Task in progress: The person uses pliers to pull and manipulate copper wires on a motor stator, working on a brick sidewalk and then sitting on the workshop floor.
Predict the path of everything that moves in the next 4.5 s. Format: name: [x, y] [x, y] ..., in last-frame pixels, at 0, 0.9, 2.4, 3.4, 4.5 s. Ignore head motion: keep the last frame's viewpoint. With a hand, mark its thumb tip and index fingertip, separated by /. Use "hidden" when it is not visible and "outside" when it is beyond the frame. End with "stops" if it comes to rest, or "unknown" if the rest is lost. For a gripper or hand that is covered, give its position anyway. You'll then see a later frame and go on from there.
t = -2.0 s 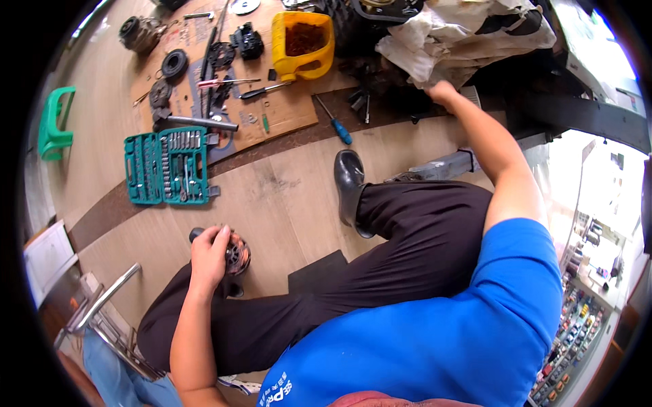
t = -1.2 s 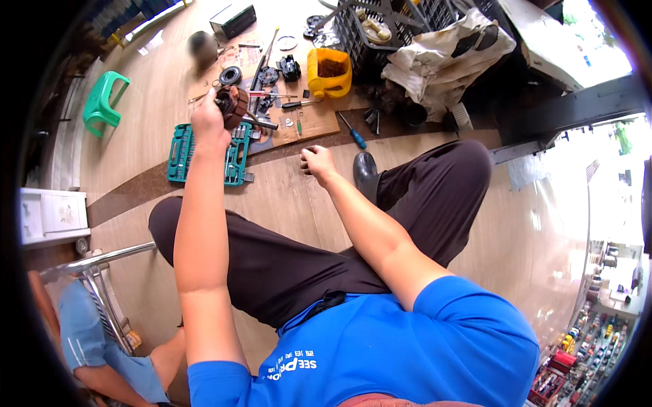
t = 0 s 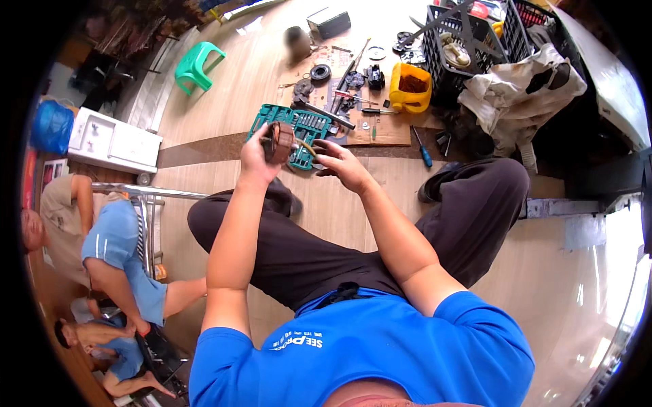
copper-wound motor armature: [280, 142] [280, 126] [332, 126] [319, 118] [324, 132]
pliers with worn yellow handles: [307, 149] [361, 145] [359, 123] [362, 113] [356, 121]
left hand: [267, 125]/[281, 124] [263, 117]/[277, 109] [320, 115]/[330, 109] [297, 103]/[329, 106] [303, 116]/[330, 119]
right hand: [320, 157]/[315, 143] [359, 134]/[356, 141] [343, 123]/[344, 135] [350, 118]/[353, 124] [341, 126]/[340, 131]

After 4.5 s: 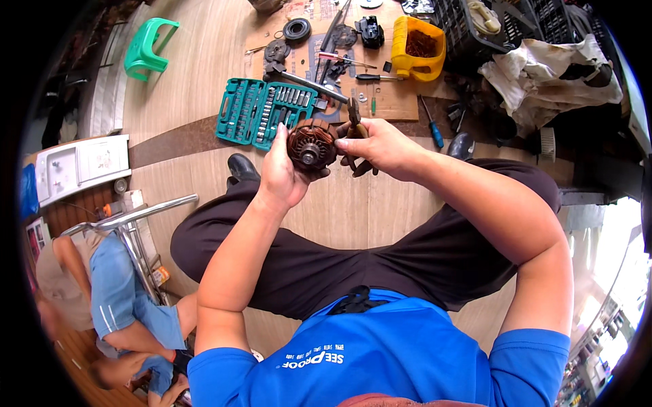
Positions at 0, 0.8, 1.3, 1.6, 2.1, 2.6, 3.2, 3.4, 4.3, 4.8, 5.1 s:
copper-wound motor armature: [312, 147] [318, 140] [321, 139] [322, 139] [324, 140] [326, 140] [328, 140] [328, 138] [323, 150] [304, 136] [303, 135]
pliers with worn yellow handles: [358, 130] [358, 124] [358, 123] [358, 124] [358, 126] [357, 124] [357, 125] [358, 123] [355, 125] [339, 143] [339, 136]
left hand: [279, 125]/[318, 125] [279, 123]/[323, 120] [271, 124]/[324, 123] [272, 123]/[326, 124] [279, 123]/[327, 124] [278, 124]/[328, 125] [285, 127]/[329, 126] [298, 132]/[328, 127] [332, 173]/[320, 123] [279, 129]/[292, 113] [283, 129]/[290, 113]
right hand: [336, 143]/[335, 145] [340, 128]/[343, 141] [342, 125]/[343, 143] [342, 124]/[342, 143] [342, 123]/[343, 145] [342, 124]/[341, 146] [340, 121]/[342, 148] [341, 117]/[341, 144] [336, 125]/[339, 141] [358, 147]/[352, 128] [360, 139]/[355, 121]

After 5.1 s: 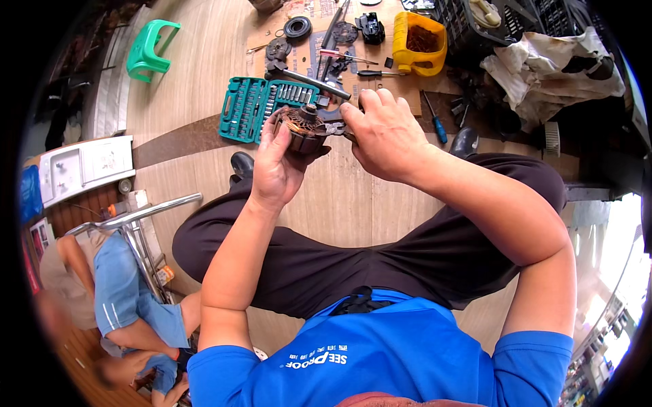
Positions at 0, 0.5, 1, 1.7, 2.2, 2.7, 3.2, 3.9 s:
copper-wound motor armature: [303, 129] [303, 132] [301, 130] [301, 131] [292, 125] [282, 125] stops
left hand: [282, 124]/[290, 108] [292, 126]/[292, 110] [287, 119]/[291, 107] [294, 122]/[289, 110] [274, 118]/[280, 106] [264, 118]/[271, 108] [267, 120]/[272, 107] [275, 122]/[269, 105]
right hand: [361, 132]/[355, 115] [361, 136]/[360, 122] [364, 138]/[361, 124] [356, 138]/[356, 127] [351, 148]/[354, 134] [351, 136]/[341, 108] [354, 138]/[340, 100] [356, 145]/[340, 101]

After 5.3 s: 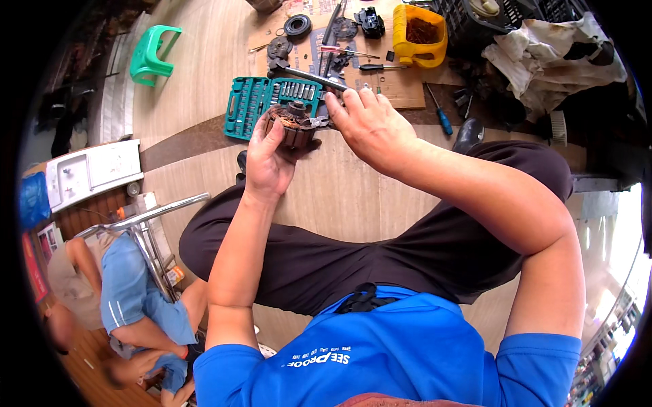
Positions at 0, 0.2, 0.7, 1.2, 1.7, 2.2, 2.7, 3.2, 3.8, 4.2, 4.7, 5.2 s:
copper-wound motor armature: [291, 125] [292, 121] [293, 122] [295, 126] [297, 129] [287, 122] [285, 122] [284, 122] [267, 114] [270, 117] [273, 116] [276, 117]
left hand: [276, 117]/[285, 103] [272, 113]/[285, 101] [263, 108]/[294, 104] [268, 109]/[295, 107] [277, 110]/[292, 109] [261, 110]/[279, 101] [270, 113]/[269, 102] [286, 114]/[269, 103] [263, 118]/[260, 95] [291, 129]/[254, 96] [296, 129]/[253, 96] [301, 131]/[259, 96]
right hand: [352, 124]/[335, 94] [351, 116]/[338, 87] [349, 112]/[331, 85] [349, 119]/[334, 93] [346, 128]/[343, 112] [358, 136]/[348, 127] [352, 131]/[346, 114] [358, 141]/[354, 117] [357, 131]/[352, 118] [357, 123]/[344, 90] [356, 123]/[345, 86] [351, 124]/[348, 102]

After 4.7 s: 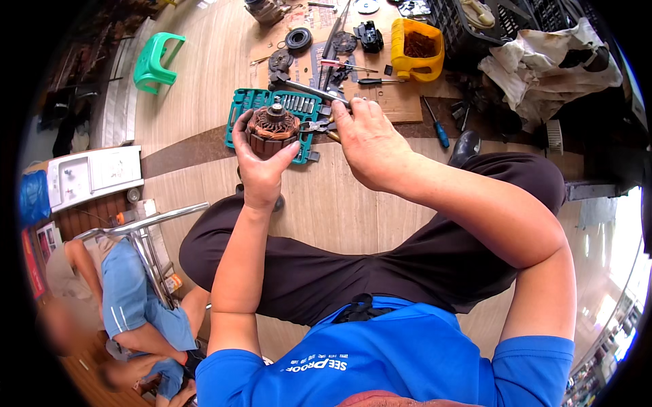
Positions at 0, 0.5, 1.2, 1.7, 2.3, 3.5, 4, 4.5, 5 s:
pliers with worn yellow handles: [327, 128] [326, 132] [322, 117] [317, 123] [310, 132] [307, 135] [313, 133] [314, 134] [319, 139]
left hand: [295, 145]/[254, 111] [300, 146]/[260, 112] [290, 144]/[266, 110] [275, 136]/[262, 108] [295, 143]/[267, 108] [307, 142]/[271, 116] [297, 146]/[265, 112] [306, 146]/[257, 108] [307, 145]/[253, 112]
right hand: [353, 138]/[343, 102] [348, 140]/[345, 118] [346, 133]/[349, 122] [346, 141]/[338, 121] [339, 139]/[317, 106] [336, 145]/[315, 117] [348, 138]/[325, 106] [353, 141]/[329, 105] [354, 152]/[339, 118]

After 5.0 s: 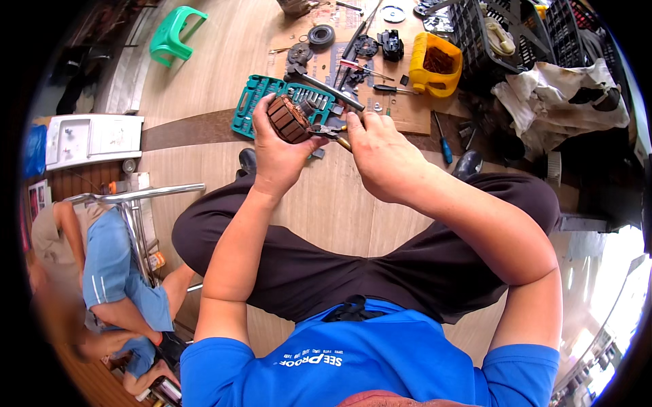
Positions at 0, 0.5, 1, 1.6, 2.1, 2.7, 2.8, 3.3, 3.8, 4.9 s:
copper-wound motor armature: [291, 119] [297, 122] [288, 123] [290, 122] [293, 123] [294, 121] [292, 117] [290, 113] [297, 107] [281, 113]
pliers with worn yellow handles: [335, 134] [339, 141] [337, 137] [334, 138] [337, 139] [335, 128] [331, 130] [353, 142] [334, 137] [337, 131]
left hand: [322, 138]/[274, 96] [323, 143]/[279, 99] [322, 145]/[277, 101] [323, 145]/[281, 100] [325, 144]/[283, 102] [252, 108]/[298, 102] [257, 104]/[296, 98] [264, 105]/[281, 93] [260, 98]/[279, 91] [247, 105]/[274, 93]
right hand: [367, 152]/[358, 117] [370, 162]/[367, 142] [368, 155]/[365, 149] [369, 158]/[359, 135] [364, 163]/[361, 140] [347, 145]/[353, 132] [339, 147]/[344, 131] [322, 161]/[329, 131] [331, 147]/[339, 136] [321, 142]/[336, 130]

